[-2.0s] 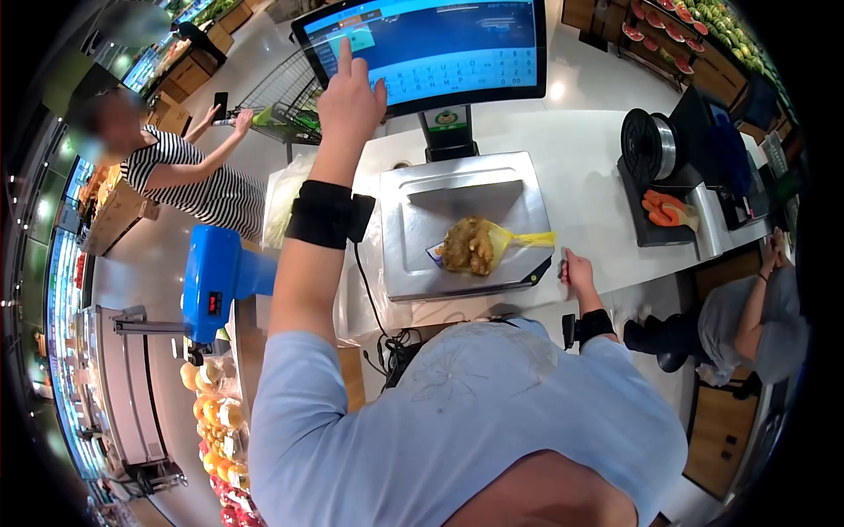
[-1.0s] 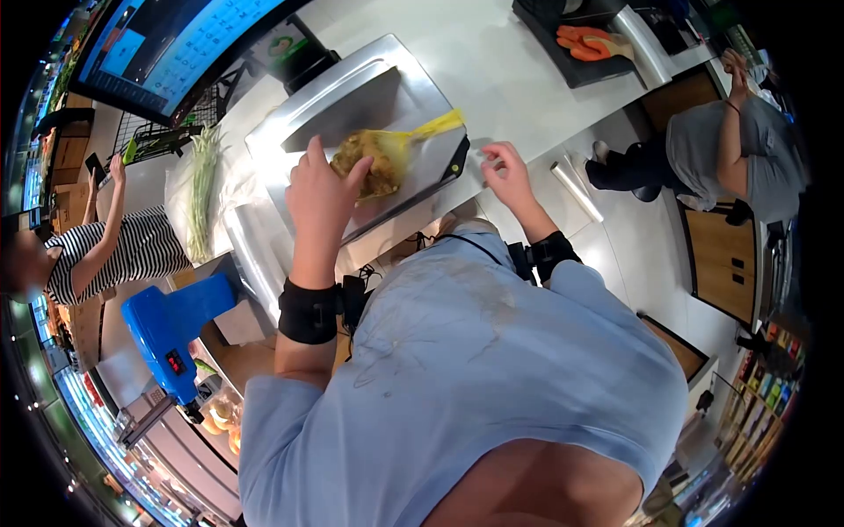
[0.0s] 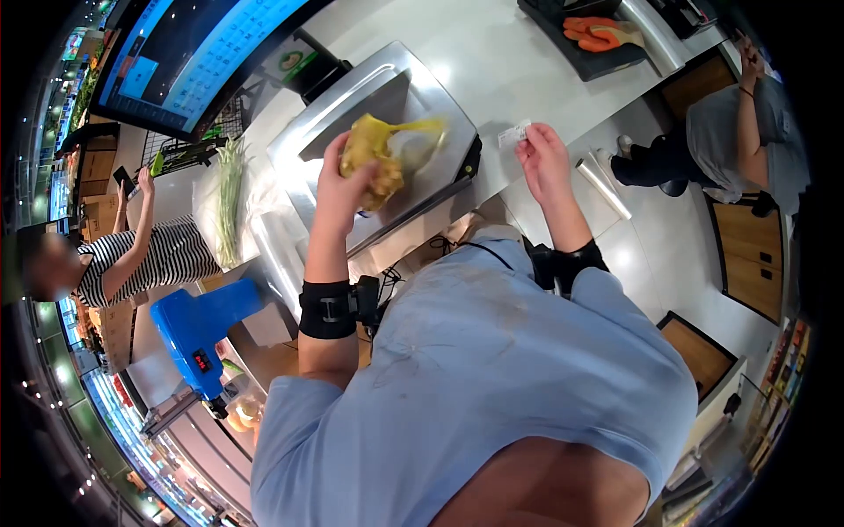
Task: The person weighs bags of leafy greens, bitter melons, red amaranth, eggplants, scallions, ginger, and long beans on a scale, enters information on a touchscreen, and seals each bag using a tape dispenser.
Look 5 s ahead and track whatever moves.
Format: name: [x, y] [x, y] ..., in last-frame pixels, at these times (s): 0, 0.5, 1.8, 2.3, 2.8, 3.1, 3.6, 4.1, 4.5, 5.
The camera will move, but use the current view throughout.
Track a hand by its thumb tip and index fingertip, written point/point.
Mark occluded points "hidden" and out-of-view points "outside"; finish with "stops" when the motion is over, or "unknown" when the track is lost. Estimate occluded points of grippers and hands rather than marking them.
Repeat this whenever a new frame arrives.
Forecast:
ginger in yellow mesh bag: [372, 161] [341, 183] [246, 174] [265, 174] stops
long beans in clear plastic bag: [229, 202] [229, 202] [229, 202] [229, 202] [193, 194] [170, 206] [327, 187] [378, 157] stops
small white price label: [514, 134] [340, 188] hidden hidden hidden hidden hidden hidden hidden hidden
left hand: [373, 158]/[354, 131] [303, 188]/[334, 150] [249, 173]/[231, 173] [211, 180]/[187, 192] [134, 249]/[145, 243] [106, 304]/[119, 287] [285, 118]/[293, 115] [362, 151]/[304, 101] [222, 174]/[196, 166] [176, 98]/[152, 101]
right hand: [531, 126]/[528, 124] [344, 177]/[349, 162] [368, 189]/[367, 126] [381, 150]/[390, 98] [377, 153]/[378, 112] [275, 231]/[254, 188] [364, 141]/[372, 128] [458, 110]/[478, 121] [492, 140]/[508, 156] [495, 126]/[508, 143]

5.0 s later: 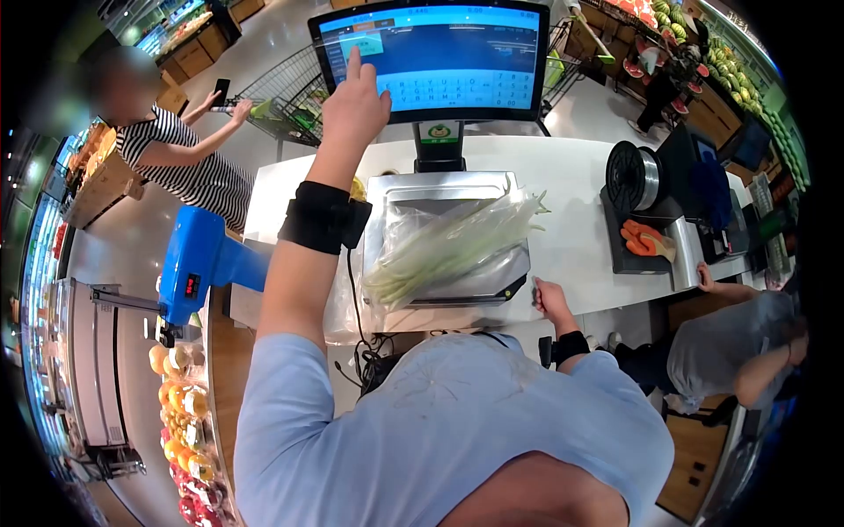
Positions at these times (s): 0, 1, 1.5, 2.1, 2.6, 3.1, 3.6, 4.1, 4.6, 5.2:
long beans in clear plastic bag: [451, 248] [451, 248] [476, 246] [433, 201] [382, 176] [371, 181] [379, 201] [441, 352] [405, 358] [335, 339]
small white price label: hidden hidden hidden hidden [560, 271] [451, 207] hidden hidden hidden hidden
left hand: [384, 91]/[368, 75] [475, 246]/[461, 191] [512, 209]/[513, 210] [412, 117]/[409, 142] [369, 120]/[348, 143] [348, 149]/[336, 176] [278, 165]/[307, 187] [327, 435]/[346, 412] [327, 267]/[332, 289] [264, 371]/[241, 336]
right hand: [537, 274]/[539, 291] [540, 275]/[540, 290] [532, 299]/[537, 289] [522, 292]/[524, 289] [580, 269]/[577, 265] [444, 221]/[460, 195] [439, 180]/[393, 167] [429, 226]/[369, 252] [321, 367]/[331, 361] [261, 368]/[262, 364]

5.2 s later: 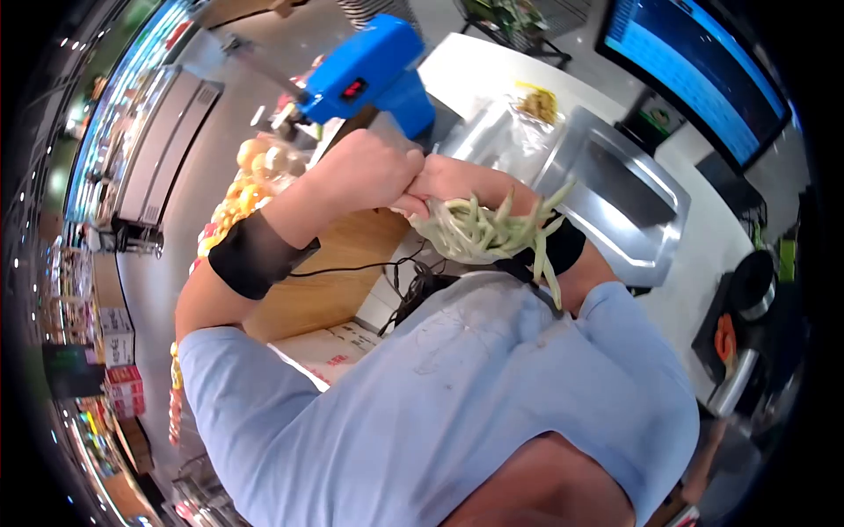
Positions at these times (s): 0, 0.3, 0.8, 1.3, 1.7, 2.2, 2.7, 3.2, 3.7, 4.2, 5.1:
long beans in clear plastic bag: [481, 227] [380, 213] [314, 186] [301, 177] [320, 181] [417, 130] [485, 59] [499, 64] [501, 31] outside outside
left hand: [420, 215]/[406, 164] [319, 162]/[301, 167] [289, 116]/[281, 118] [279, 110]/[276, 117] [278, 111]/[276, 113] [367, 53]/[368, 68] [484, 4]/[485, 17] [497, 1]/[495, 15] outside/[489, 2] [514, 155]/[503, 165] [510, 184]/[501, 198]
right hand: [411, 210]/[408, 206] [335, 190]/[332, 170] [307, 144]/[318, 126] [293, 141]/[303, 134] [301, 146]/[312, 131] [447, 111]/[433, 106] [600, 159]/[592, 159] [626, 186]/[618, 185] [647, 198]/[642, 200] [696, 294]/[682, 307] [653, 303]/[648, 314]

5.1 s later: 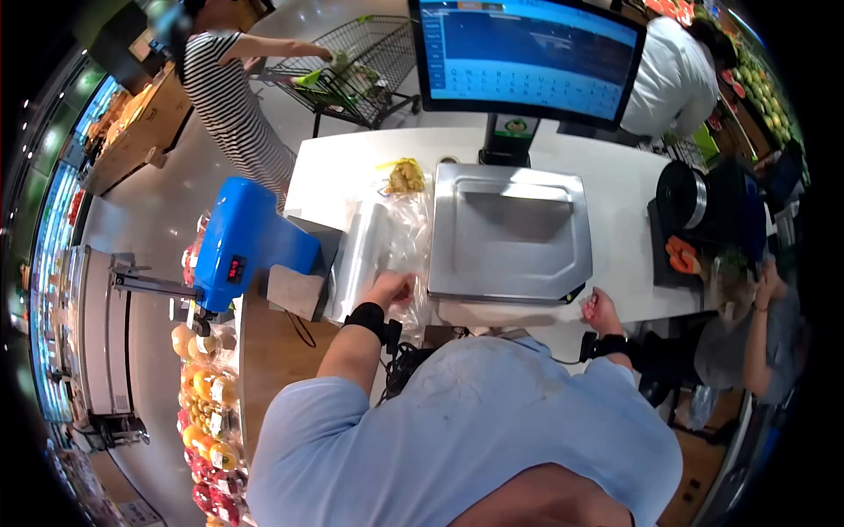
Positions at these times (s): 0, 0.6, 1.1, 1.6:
left hand: [411, 270]/[410, 286] [419, 253]/[419, 258] [399, 277]/[402, 271] [413, 317]/[401, 324]

